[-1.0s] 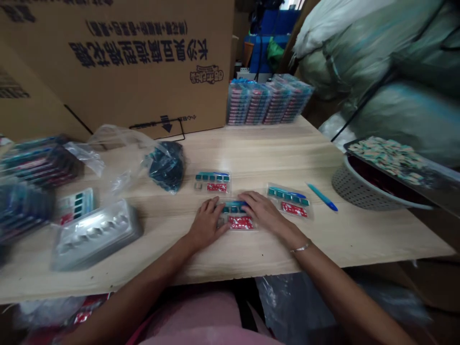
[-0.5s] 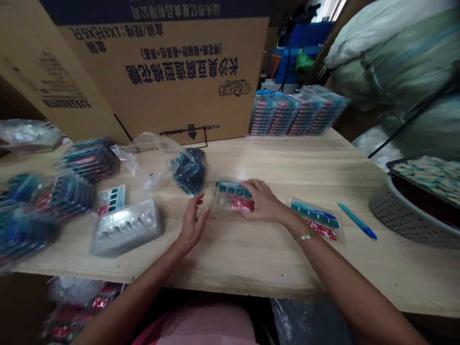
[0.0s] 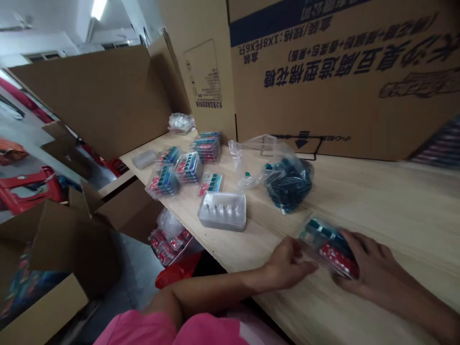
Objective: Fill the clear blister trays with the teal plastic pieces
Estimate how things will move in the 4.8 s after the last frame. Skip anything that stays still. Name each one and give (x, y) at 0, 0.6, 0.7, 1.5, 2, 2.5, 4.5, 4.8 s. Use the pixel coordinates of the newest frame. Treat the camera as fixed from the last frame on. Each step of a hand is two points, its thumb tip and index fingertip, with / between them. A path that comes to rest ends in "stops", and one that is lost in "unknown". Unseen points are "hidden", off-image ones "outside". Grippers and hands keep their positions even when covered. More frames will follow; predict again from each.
filled blister tray with teal and red pieces: (329, 248) (333, 268) (335, 269) (333, 278) (330, 276) (311, 277) (205, 174) (203, 174)
filled blister tray with teal and red pieces: (327, 253) (362, 293) (374, 301) (359, 307) (326, 290) (279, 280) (195, 176) (194, 176)
filled blister tray with teal and red pieces: outside outside outside (392, 291) (331, 286) (308, 286) (204, 182) (202, 182)
left hand: (320, 268)/(306, 247) (344, 291)/(322, 268) (346, 289)/(324, 267) (339, 288)/(314, 268) (327, 279)/(314, 266) (308, 286)/(302, 261) (171, 194)/(150, 196) (167, 189)/(148, 189)
right hand: (340, 268)/(340, 227) (318, 296)/(361, 260) (315, 298)/(363, 262) (385, 312)/(400, 267) (339, 289)/(357, 258) (323, 292)/(329, 266) (206, 176)/(209, 174) unknown

